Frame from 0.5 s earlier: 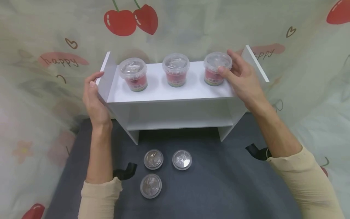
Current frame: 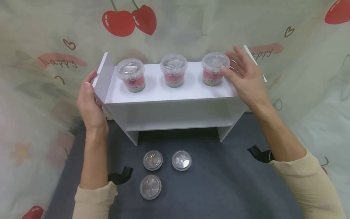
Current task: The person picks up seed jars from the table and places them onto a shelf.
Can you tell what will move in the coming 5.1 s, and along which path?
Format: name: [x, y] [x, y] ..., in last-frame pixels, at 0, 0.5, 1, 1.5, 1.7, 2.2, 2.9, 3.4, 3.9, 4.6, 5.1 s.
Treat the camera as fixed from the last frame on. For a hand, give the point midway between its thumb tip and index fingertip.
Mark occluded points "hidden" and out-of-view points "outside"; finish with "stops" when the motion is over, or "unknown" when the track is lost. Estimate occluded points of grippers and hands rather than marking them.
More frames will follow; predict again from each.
left hand: [96, 79] [96, 91] [94, 108] [108, 127] [113, 136] [120, 149] [136, 164] [142, 171] [148, 178] [152, 183] [154, 184]
right hand: [225, 60] [234, 62] [247, 60] [257, 63] [258, 65] [253, 67] [254, 69] stops

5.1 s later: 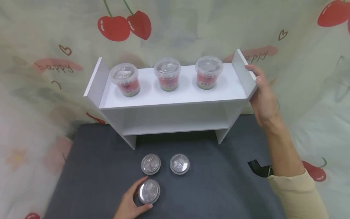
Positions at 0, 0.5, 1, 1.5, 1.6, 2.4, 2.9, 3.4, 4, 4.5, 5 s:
clear lidded jar of brown seeds: [149, 192] [149, 191] [148, 188] [148, 184] [148, 183] [144, 171] [143, 157] [142, 144] [141, 130] [140, 119] [142, 119]
left hand: [151, 188] [152, 188] [150, 185] [150, 182] [151, 180] [145, 167] [143, 155] [141, 142] [141, 127] [140, 117] [141, 116]

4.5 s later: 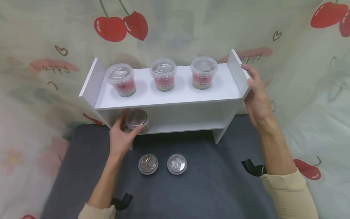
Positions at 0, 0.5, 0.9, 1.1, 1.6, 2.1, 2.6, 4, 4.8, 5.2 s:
left hand: [137, 117] [138, 117] [139, 118] [139, 119] [140, 118] [137, 120] [133, 137] [148, 161] stops

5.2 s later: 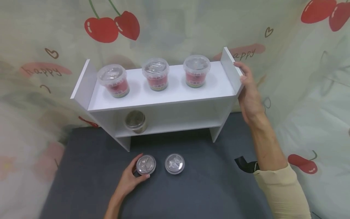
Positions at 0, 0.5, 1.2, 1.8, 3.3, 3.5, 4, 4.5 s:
clear lidded jar of brown seeds: [146, 165] [146, 163] [146, 160] [148, 155] [165, 136] [166, 132] [169, 125] [169, 118]
left hand: [147, 163] [146, 160] [146, 158] [147, 153] [162, 133] [163, 129] [166, 123] [165, 118]

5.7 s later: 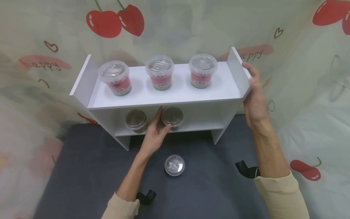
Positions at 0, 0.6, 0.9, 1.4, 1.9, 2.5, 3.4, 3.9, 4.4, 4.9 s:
left hand: [166, 116] [164, 123] [160, 129] [160, 140] [163, 149] [168, 157] [173, 163] [174, 163] [174, 159] [175, 159]

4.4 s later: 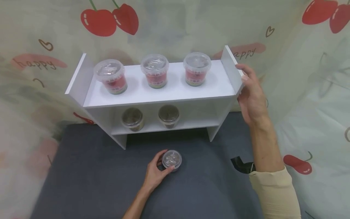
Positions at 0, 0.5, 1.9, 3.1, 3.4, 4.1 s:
clear lidded jar of brown seeds: [172, 160] [173, 160] [179, 154] [197, 137] [199, 131] [204, 119]
left hand: [171, 156] [172, 156] [177, 151] [193, 135] [195, 129] [200, 117]

